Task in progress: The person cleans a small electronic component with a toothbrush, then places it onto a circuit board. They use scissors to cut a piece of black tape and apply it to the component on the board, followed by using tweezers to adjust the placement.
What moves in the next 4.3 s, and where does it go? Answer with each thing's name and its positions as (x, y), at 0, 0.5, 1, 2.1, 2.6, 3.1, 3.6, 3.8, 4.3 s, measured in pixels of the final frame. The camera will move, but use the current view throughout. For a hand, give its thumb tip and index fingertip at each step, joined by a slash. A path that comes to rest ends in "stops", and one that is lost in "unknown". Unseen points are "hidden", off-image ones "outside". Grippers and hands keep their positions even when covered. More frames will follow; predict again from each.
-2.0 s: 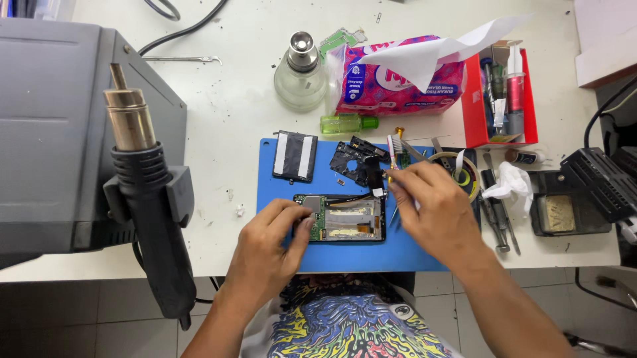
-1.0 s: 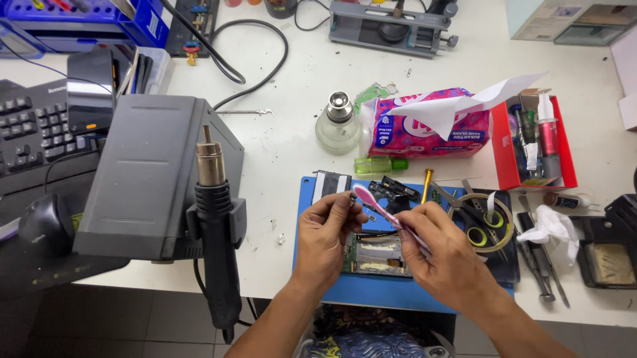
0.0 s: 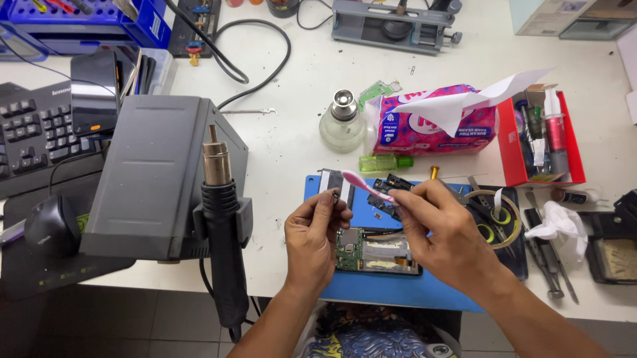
pink and white toothbrush: (386, 198) (371, 212) (422, 213) (429, 216) stops
tiny black electronic component: (336, 196) (330, 203) (360, 234) (334, 248) (336, 253) stops
left hand: (327, 197)/(339, 192) (320, 199)/(333, 195) (356, 228)/(358, 221) (332, 252)/(340, 243) (339, 263)/(339, 254) (342, 263)/(334, 250) (339, 265)/(335, 257) (339, 263)/(334, 258) (336, 260)/(332, 259)
right hand: (401, 206)/(389, 201) (382, 215)/(367, 213) (427, 215)/(425, 206) (348, 245)/(336, 249) (356, 270)/(347, 234) (357, 269)/(349, 234) (351, 273)/(343, 251) stops

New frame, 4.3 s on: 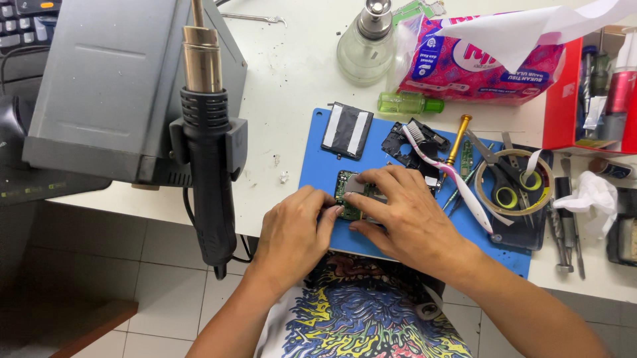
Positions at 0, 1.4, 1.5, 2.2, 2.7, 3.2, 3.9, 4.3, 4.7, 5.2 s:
narrow green circuit board: (466, 157) (466, 157) (466, 157) (466, 157) (466, 157) (466, 157) (466, 157) (469, 151) (483, 138) (424, 170)
left hand: (337, 208)/(333, 207) (337, 217)/(338, 204) (337, 218)/(338, 202) (334, 220)/(342, 202) (347, 219)/(341, 208) (398, 205)/(404, 183) (420, 203)/(422, 179) (405, 210)/(407, 179) (404, 194)/(411, 170) (404, 175)/(419, 165)
right hand: (351, 224)/(347, 200) (349, 227)/(349, 199) (355, 223)/(356, 197) (353, 226)/(355, 203) (362, 221)/(362, 193) (463, 175)/(461, 162) (457, 166)/(469, 167) (475, 162)/(470, 160) (473, 151)/(483, 147) (431, 184)/(424, 180)

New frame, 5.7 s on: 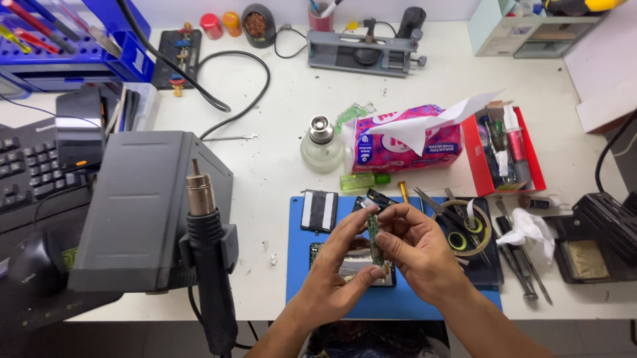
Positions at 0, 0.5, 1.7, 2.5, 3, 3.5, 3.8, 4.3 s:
narrow green circuit board: (375, 240) (369, 253) (369, 249) (360, 233) (361, 225) (329, 219) (328, 218) (324, 218)
left hand: (380, 265)/(372, 210) (362, 261)/(371, 234) (352, 243)/(375, 234) (333, 230)/(366, 225) (333, 223)/(367, 216) (300, 221)/(334, 210) (301, 220)/(336, 205) (302, 223)/(332, 200)
right hand: (380, 236)/(382, 220) (378, 255)/(374, 235) (383, 260)/(382, 239) (452, 234)/(453, 224) (418, 258)/(423, 228) (418, 246)/(420, 239) (435, 238)/(430, 230) (412, 231)/(402, 217)

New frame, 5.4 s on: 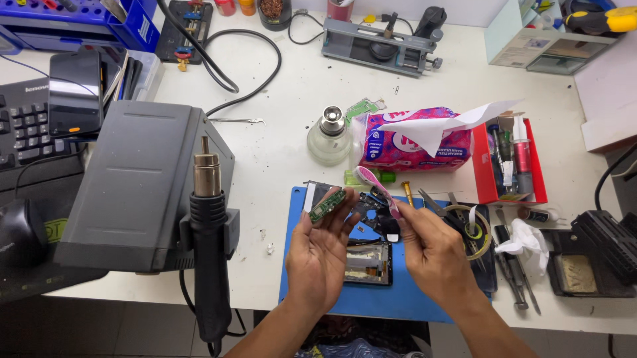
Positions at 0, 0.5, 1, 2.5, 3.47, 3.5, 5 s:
pink and white toothbrush: (394, 209) (381, 217) (355, 242) (419, 216) stops
narrow green circuit board: (328, 205) (336, 213) (336, 201) (387, 233) (399, 257) (399, 257) (393, 258)
left hand: (304, 213)/(338, 191) (313, 221)/(345, 199) (310, 212)/(341, 187) (365, 229)/(390, 218) (370, 251)/(363, 232) (370, 252)/(364, 228) (372, 250)/(376, 229)
right hand: (403, 222)/(393, 200) (389, 232)/(381, 208) (365, 262)/(352, 239) (386, 245)/(391, 220) (394, 275)/(401, 251) (394, 276)/(401, 251) (397, 258)/(396, 244)

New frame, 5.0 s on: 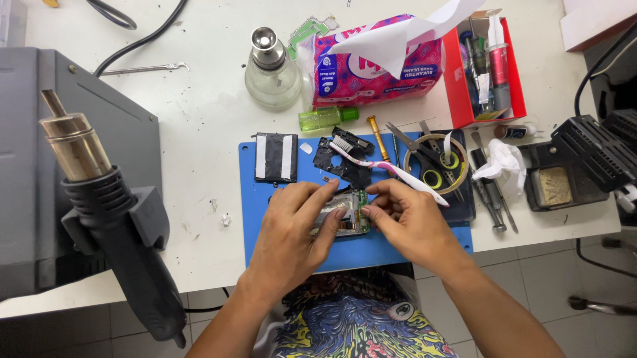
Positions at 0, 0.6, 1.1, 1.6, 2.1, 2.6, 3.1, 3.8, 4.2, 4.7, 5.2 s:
left hand: (337, 208)/(339, 183) (330, 204)/(328, 180) (336, 208)/(336, 185) (332, 208)/(333, 192) (308, 196)/(319, 182) (293, 211)/(305, 195) (288, 210)/(303, 182) (335, 207)/(338, 203) (337, 203)/(338, 199) (335, 202)/(339, 199) (341, 203)/(344, 187)
right hand: (368, 207)/(366, 192) (366, 205)/(362, 194) (361, 202)/(358, 190) (374, 217)/(360, 215) (364, 220)/(354, 213) (349, 194)/(338, 182) (345, 198)/(340, 193) (358, 202)/(347, 186) (365, 205)/(356, 200) (362, 206)/(358, 204) (366, 201)/(358, 190)

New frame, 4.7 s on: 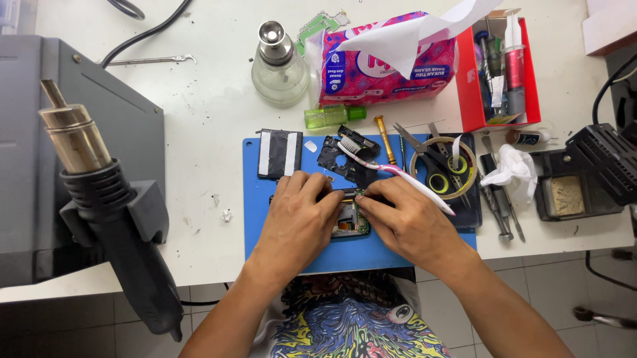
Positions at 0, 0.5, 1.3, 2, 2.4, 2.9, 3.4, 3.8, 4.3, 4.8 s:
pink and white toothbrush: (395, 170) (395, 170) (395, 170) (395, 170) (395, 170) (395, 170) (395, 170) (406, 176) (392, 184) (388, 187)
black phone battery with white strips: (280, 153) (280, 153) (280, 153) (280, 153) (281, 155) (285, 153) (281, 167) (355, 191) (302, 172) (297, 180)
left hand: (338, 202)/(342, 199) (343, 203)/(347, 188) (305, 202)/(323, 214) (296, 197)/(314, 173) (292, 169)/(273, 151) (294, 163)/(264, 127) (287, 167)/(293, 158) (349, 182)/(362, 151) (276, 171)/(301, 138) (265, 186)/(295, 144)
right hand: (365, 207)/(360, 205) (369, 202)/(361, 191) (383, 201)/(371, 222) (397, 204)/(378, 211) (358, 203)/(352, 200) (373, 194)/(367, 192) (421, 161)/(417, 161) (415, 191)/(413, 177) (396, 217)/(403, 204) (414, 211)/(416, 193)

